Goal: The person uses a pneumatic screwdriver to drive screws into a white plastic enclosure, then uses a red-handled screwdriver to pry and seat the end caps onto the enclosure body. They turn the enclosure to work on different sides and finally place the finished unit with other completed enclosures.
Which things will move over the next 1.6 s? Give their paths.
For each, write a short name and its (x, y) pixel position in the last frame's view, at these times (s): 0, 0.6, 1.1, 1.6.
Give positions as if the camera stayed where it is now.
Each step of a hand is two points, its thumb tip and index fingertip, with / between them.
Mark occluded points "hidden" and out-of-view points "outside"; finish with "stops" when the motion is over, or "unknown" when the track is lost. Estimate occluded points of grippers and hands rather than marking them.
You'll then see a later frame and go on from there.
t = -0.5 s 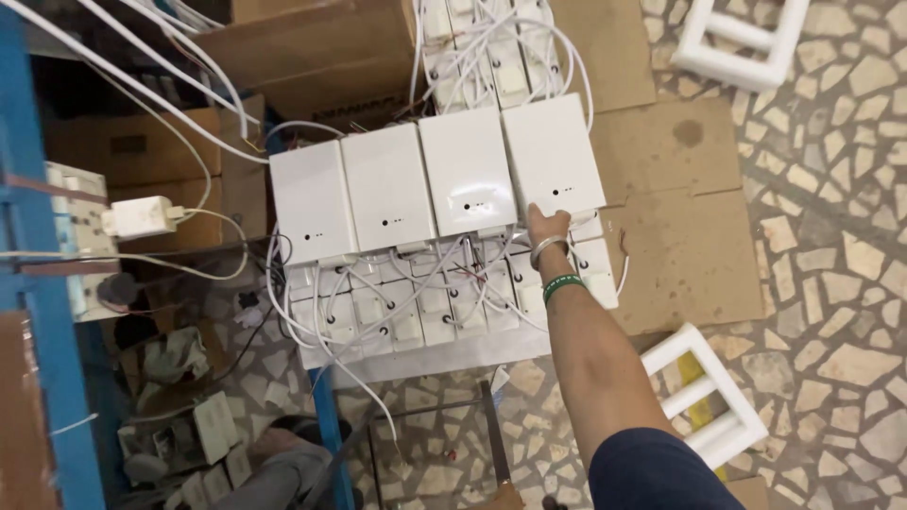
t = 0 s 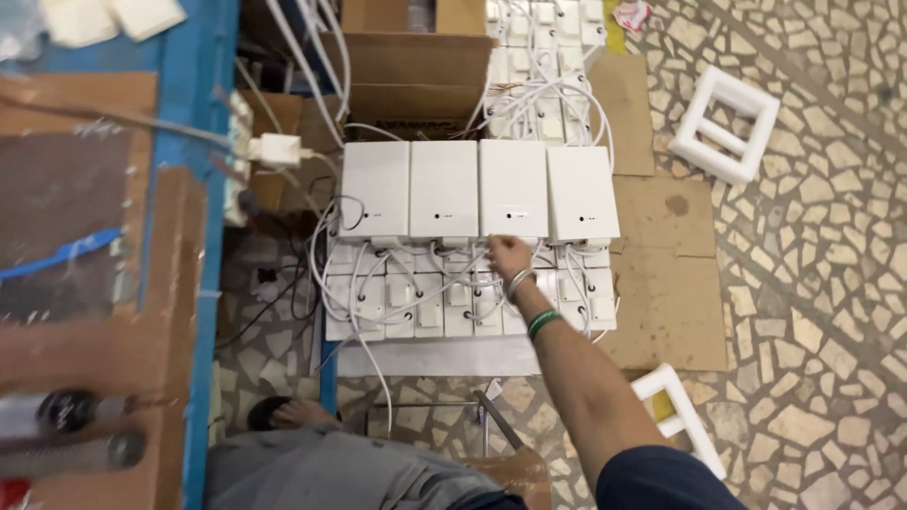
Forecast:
right hand: (489, 237)/(488, 239) outside outside outside

